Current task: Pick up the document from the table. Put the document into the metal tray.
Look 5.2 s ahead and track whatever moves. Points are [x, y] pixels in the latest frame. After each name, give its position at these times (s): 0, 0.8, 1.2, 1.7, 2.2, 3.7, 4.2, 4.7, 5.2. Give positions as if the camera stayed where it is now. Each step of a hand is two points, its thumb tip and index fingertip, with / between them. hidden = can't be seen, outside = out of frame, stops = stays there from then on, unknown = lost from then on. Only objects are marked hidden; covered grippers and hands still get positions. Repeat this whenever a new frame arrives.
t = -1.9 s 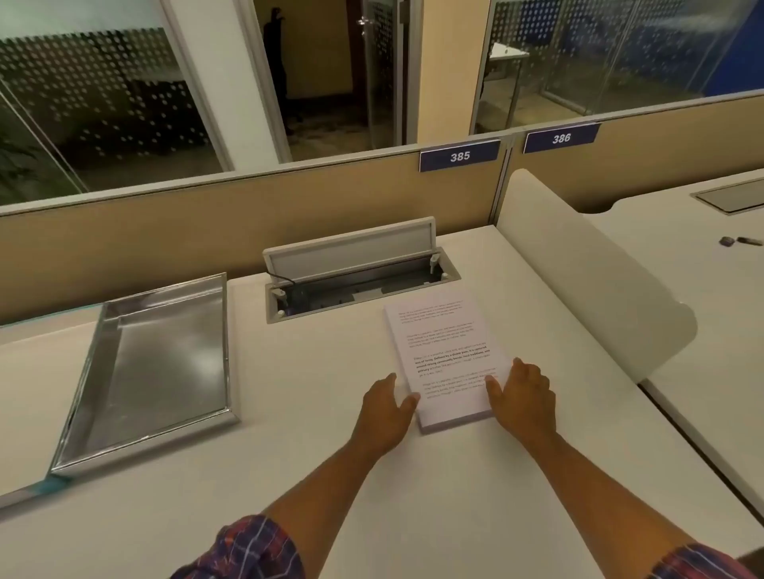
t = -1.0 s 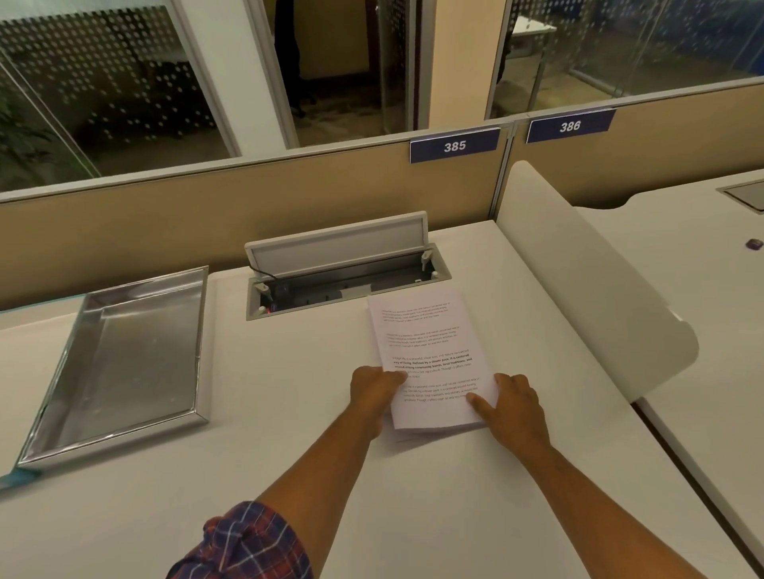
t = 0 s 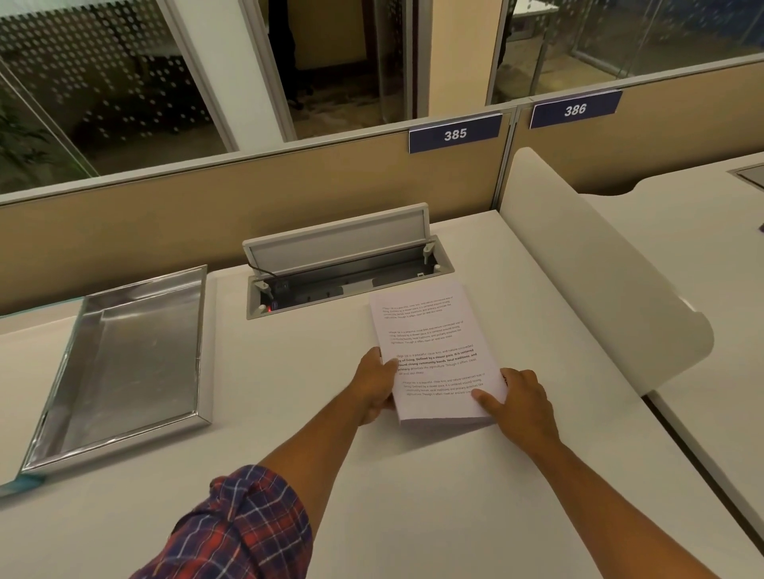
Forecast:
stack of printed paper: [434, 350] [302, 451] [224, 435] [190, 464] [178, 472] [191, 430] [102, 390] [121, 352] [127, 360]
left hand: [394, 359]/[398, 351] [237, 463]/[253, 437] [160, 487]/[165, 455] [153, 473]/[126, 443] [124, 474]/[97, 452] [121, 491]/[141, 469] [32, 427]/[62, 410] [68, 384]/[81, 376] [81, 396]/[95, 383]
right hand: [475, 393]/[500, 381] [358, 419]/[358, 419] [294, 432]/[279, 423] [254, 441]/[257, 417] [252, 448]/[246, 420] [259, 455]/[253, 451] [155, 393]/[168, 397] [161, 348]/[181, 349] [158, 375]/[179, 370]

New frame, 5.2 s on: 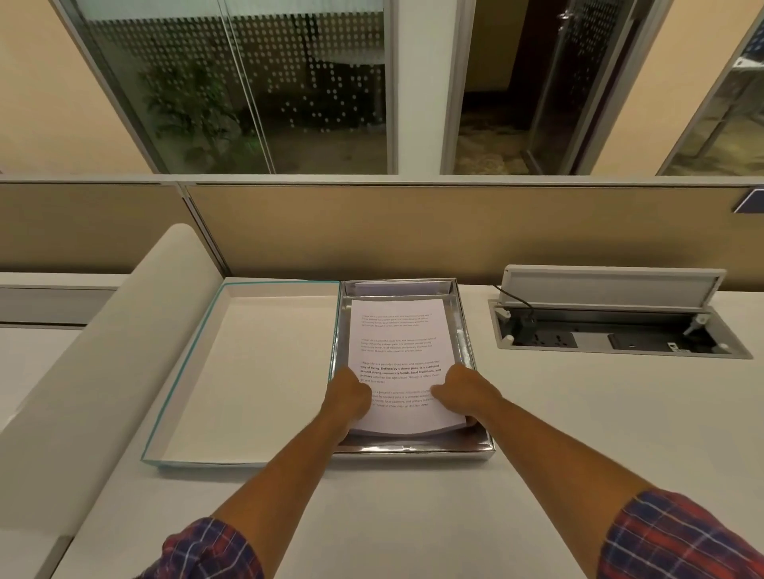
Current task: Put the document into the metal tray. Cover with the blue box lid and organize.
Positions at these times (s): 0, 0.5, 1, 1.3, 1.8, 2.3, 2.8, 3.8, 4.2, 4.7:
blue and white box lid: [254, 370] [254, 370] [254, 370] [254, 372] [249, 362] [304, 303] [385, 328] [407, 349] [407, 353] [406, 357]
left hand: [357, 386]/[359, 374] [369, 379]/[361, 360] [255, 445]/[209, 440] [246, 451]/[201, 488] [256, 439]/[216, 432] [320, 410]/[278, 377] [391, 427]/[372, 377] [343, 403]/[337, 406] [334, 412]/[332, 412] [340, 420]/[332, 430]
right hand: [433, 388]/[443, 385] [433, 419]/[447, 390] [414, 467]/[434, 421] [424, 465]/[434, 421] [422, 466]/[432, 420] [416, 471]/[430, 424] [462, 384]/[451, 375] [495, 403]/[492, 419] [489, 414]/[486, 437] [488, 423]/[485, 450]

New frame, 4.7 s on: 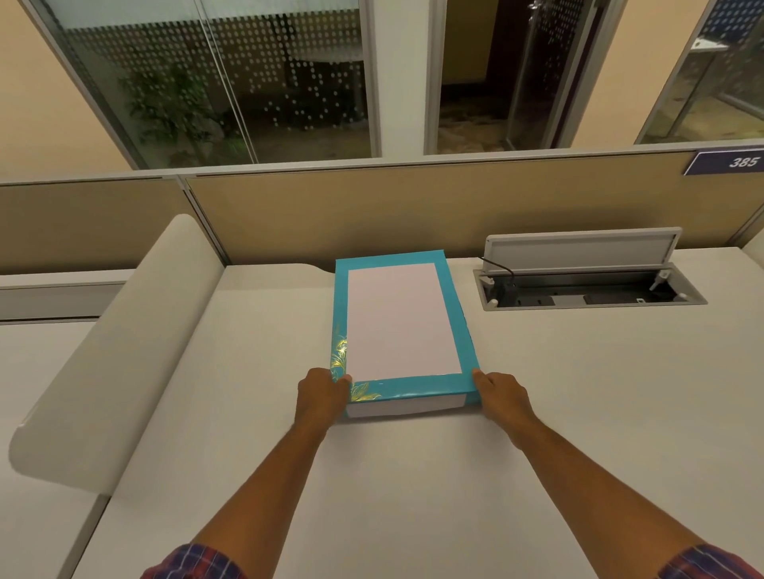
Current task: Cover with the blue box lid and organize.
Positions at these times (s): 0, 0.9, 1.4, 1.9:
left hand: [346, 376]/[339, 388] [402, 307]/[372, 279] [398, 309]/[370, 280] [375, 340]/[356, 316]
right hand: [477, 369]/[476, 394] [418, 360]/[438, 330] [420, 360]/[452, 325] [440, 373]/[480, 355]

